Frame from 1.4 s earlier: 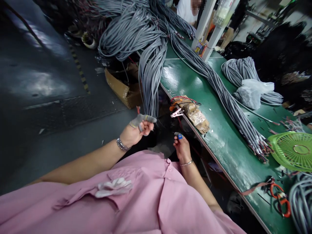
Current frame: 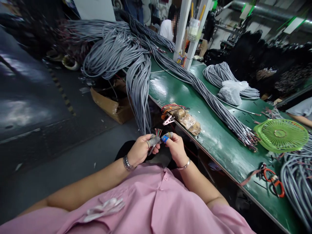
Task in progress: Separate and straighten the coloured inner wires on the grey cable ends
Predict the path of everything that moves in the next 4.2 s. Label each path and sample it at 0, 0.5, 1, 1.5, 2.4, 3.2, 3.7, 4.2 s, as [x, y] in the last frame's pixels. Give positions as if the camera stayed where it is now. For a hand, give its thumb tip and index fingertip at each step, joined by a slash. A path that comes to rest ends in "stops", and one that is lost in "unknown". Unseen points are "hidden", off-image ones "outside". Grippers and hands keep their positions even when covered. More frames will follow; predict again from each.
grey cable with coloured inner wires: [156, 138] [156, 140] [156, 139] [154, 137] [153, 132] [158, 131] stops
left hand: [160, 140]/[158, 143] [158, 141]/[158, 146] [158, 139]/[158, 144] [155, 138]/[154, 143] [153, 131]/[153, 135] [160, 131]/[159, 133] stops
right hand: [163, 137]/[164, 140] [160, 136]/[158, 134] [160, 134]/[160, 134] [159, 136]/[159, 136] [174, 122]/[165, 126] [173, 117]/[166, 120] [175, 120]/[167, 122] [175, 117]/[167, 119]

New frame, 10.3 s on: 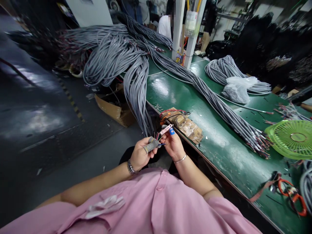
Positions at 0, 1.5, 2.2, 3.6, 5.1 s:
grey cable with coloured inner wires: [156, 142] [156, 139] [154, 140] [151, 137] [153, 152]
left hand: [156, 142]/[158, 145] [157, 139]/[158, 143] [155, 142]/[156, 144] [152, 139]/[153, 141] [157, 155]/[155, 159]
right hand: [171, 129]/[165, 129] [171, 127]/[165, 127] [172, 129]/[166, 129] [173, 128]/[165, 130] [158, 148]/[158, 149]

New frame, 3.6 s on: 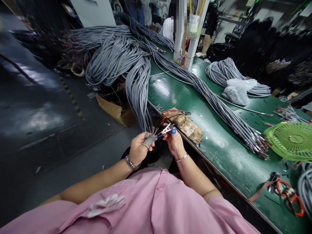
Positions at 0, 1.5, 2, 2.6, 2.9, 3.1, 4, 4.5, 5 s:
grey cable with coloured inner wires: [152, 136] [154, 151] [153, 150] [150, 140] [150, 139] [151, 139] [156, 139] stops
left hand: [153, 138]/[154, 140] [158, 154]/[156, 158] [158, 153]/[157, 155] [152, 140]/[153, 143] [153, 139]/[153, 143] [154, 139]/[154, 143] [159, 141]/[159, 144] stops
right hand: [174, 128]/[165, 130] [159, 147]/[159, 148] [156, 145]/[158, 145] [158, 140]/[160, 141] [160, 143]/[161, 142] [170, 135]/[166, 137] [173, 126]/[167, 128] [172, 126]/[167, 128] [175, 125]/[166, 128]

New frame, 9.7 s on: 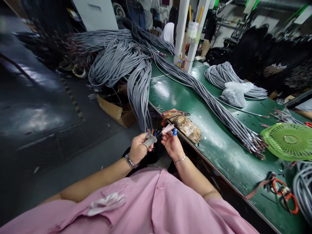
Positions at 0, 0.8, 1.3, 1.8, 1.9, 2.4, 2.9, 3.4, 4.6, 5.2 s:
bunch of grey cables: hidden [223, 117] [223, 117] [223, 117] [223, 117] [223, 119] [199, 106] [153, 82] [181, 102] [200, 113]
left hand: [154, 139]/[154, 141] [162, 162]/[161, 163] [174, 139]/[171, 143] [216, 120]/[221, 118] [220, 121]/[231, 117] [219, 119]/[224, 117] unknown
right hand: [175, 129]/[166, 131] [193, 165]/[186, 161] [230, 138]/[228, 134] [218, 140]/[214, 136] [218, 141]/[213, 137] [218, 142]/[214, 138] [219, 140]/[215, 135] [222, 137]/[223, 134] [222, 138]/[221, 138] [226, 136]/[227, 131]

